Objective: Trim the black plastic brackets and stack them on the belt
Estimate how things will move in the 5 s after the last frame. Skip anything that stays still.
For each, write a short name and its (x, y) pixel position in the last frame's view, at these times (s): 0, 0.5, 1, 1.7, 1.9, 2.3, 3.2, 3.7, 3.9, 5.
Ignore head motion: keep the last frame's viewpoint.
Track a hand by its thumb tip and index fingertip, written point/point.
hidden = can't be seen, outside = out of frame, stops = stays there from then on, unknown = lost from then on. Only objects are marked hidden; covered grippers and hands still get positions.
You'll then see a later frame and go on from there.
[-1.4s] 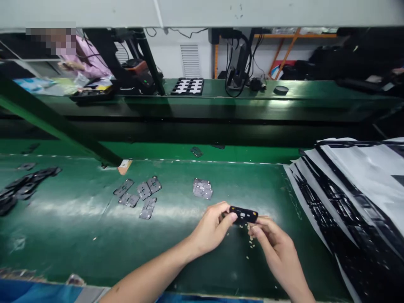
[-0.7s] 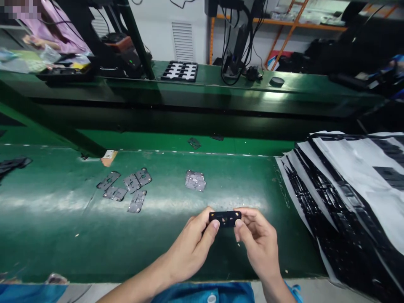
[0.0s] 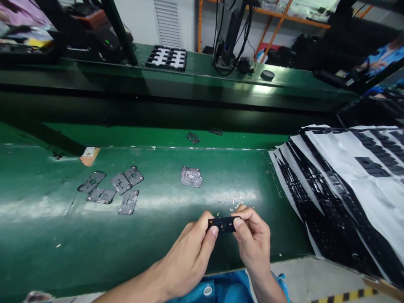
black plastic bracket: (225, 225) (218, 229) (219, 229) (212, 231) (210, 229) (209, 227) (193, 201) (192, 186) stops
black plastic bracket: (193, 138) (193, 138) (193, 138) (193, 138) (193, 138) (193, 138) (193, 138) (193, 138) (193, 138) (225, 134)
left hand: (215, 226)/(212, 241) (209, 220)/(204, 239) (209, 222)/(207, 241) (202, 217)/(199, 237) (201, 215)/(196, 234) (198, 219)/(194, 237) (186, 199)/(187, 199) (185, 181)/(183, 176) (191, 185)/(192, 171) (174, 176)/(178, 178)
right hand: (236, 217)/(232, 223) (230, 223)/(230, 228) (229, 223)/(229, 227) (222, 233)/(220, 232) (220, 231)/(218, 227) (221, 223)/(217, 220) (207, 208)/(207, 201) (202, 195)/(199, 185) (202, 194)/(195, 183) (225, 137)/(227, 134)

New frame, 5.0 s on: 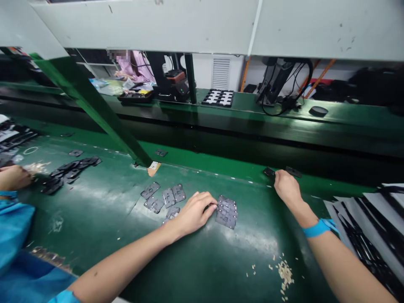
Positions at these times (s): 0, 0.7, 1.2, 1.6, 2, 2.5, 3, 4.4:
black plastic bracket: (270, 173) (239, 274) (271, 284) (285, 287) (288, 285) (294, 288) (298, 288) (286, 284)
left hand: (214, 205)/(217, 208) (237, 273)/(231, 274) (249, 277)/(241, 291) (251, 280)/(244, 293) (253, 283)/(247, 298) (256, 284)/(249, 298) (257, 283)/(252, 299) (256, 272)/(254, 290)
right hand: (266, 173)/(269, 171) (249, 260)/(247, 258) (264, 276)/(258, 276) (269, 277)/(260, 279) (271, 276)/(260, 281) (274, 282)/(262, 283) (275, 278)/(265, 284) (277, 283)/(270, 286)

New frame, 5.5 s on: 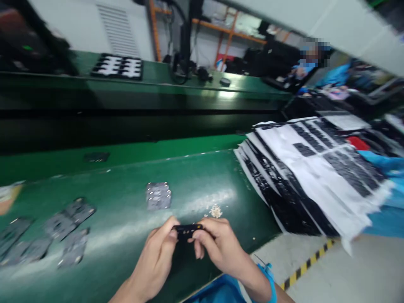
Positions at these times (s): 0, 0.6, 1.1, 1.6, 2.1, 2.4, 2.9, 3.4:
black plastic bracket: (188, 230) (221, 205) (200, 219) (196, 225) (198, 232) (199, 233) (194, 240) (188, 239)
left hand: (177, 226)/(180, 243) (193, 246)/(198, 254) (194, 221)/(192, 237) (192, 224)/(194, 234) (191, 234)/(196, 253) (190, 234)/(193, 253) (180, 238)/(186, 252) (173, 236)/(179, 251)
right hand: (195, 230)/(194, 248) (231, 207)/(224, 220) (218, 218)/(212, 210) (209, 223)/(202, 215) (210, 223)/(201, 227) (209, 223)/(202, 230) (204, 230)/(200, 236) (197, 229)/(192, 232)

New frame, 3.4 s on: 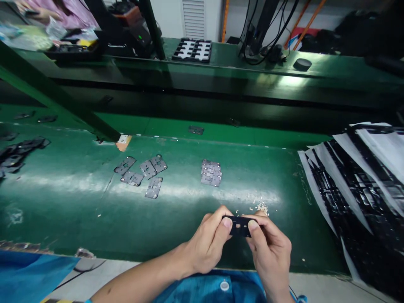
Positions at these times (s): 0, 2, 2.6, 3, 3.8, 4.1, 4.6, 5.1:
black plastic bracket: (240, 226) hidden hidden (215, 211) (212, 184) stops
black plastic bracket: (196, 130) (196, 130) (196, 130) (196, 130) (196, 130) (196, 130) (235, 130) (320, 190)

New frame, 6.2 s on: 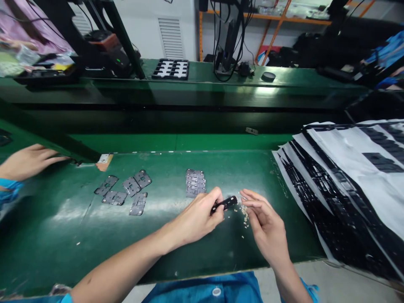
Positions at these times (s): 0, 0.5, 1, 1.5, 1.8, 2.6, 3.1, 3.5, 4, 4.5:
black plastic bracket: (224, 205) (230, 214) (227, 219) (230, 221) (229, 224) (227, 218) (221, 221) (222, 220) (242, 207) (235, 204)
left hand: (223, 208)/(221, 212) (227, 217)/(228, 224) (227, 220)/(230, 229) (228, 221)/(231, 231) (229, 222)/(231, 233) (221, 215)/(225, 228) (214, 212)/(216, 228) (214, 213)/(216, 227) (219, 222)/(225, 224) (228, 211)/(231, 215)
right hand: (246, 208)/(242, 207) (245, 220)/(241, 217) (244, 222)/(238, 221) (248, 224)/(242, 221) (248, 226)/(242, 225) (243, 222)/(242, 217) (237, 230)/(234, 224) (237, 228)/(235, 223) (256, 212)/(255, 206) (246, 207)/(246, 205)

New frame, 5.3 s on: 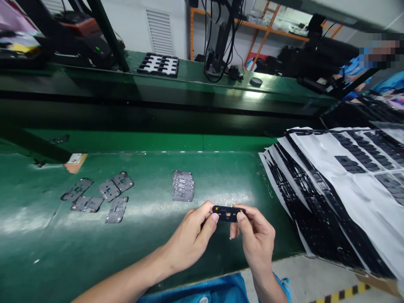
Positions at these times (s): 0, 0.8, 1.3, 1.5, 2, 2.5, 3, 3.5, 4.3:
black plastic bracket: (229, 214) (224, 225) (221, 226) (220, 226) (219, 228) (213, 229) (208, 230) (203, 233) (195, 223)
left hand: (219, 213)/(211, 228) (213, 221)/(214, 235) (210, 218)/(211, 233) (209, 216)/(209, 232) (207, 217)/(208, 233) (202, 214)/(198, 233) (196, 224)/(189, 243) (191, 223)/(186, 244) (184, 222)/(173, 236)
right hand: (239, 212)/(233, 209) (235, 216)/(233, 223) (232, 221)/(227, 224) (230, 223)/(226, 225) (228, 225)/(224, 228) (220, 233)/(216, 226) (218, 222)/(215, 231) (212, 224)/(208, 230) (203, 219)/(200, 222)

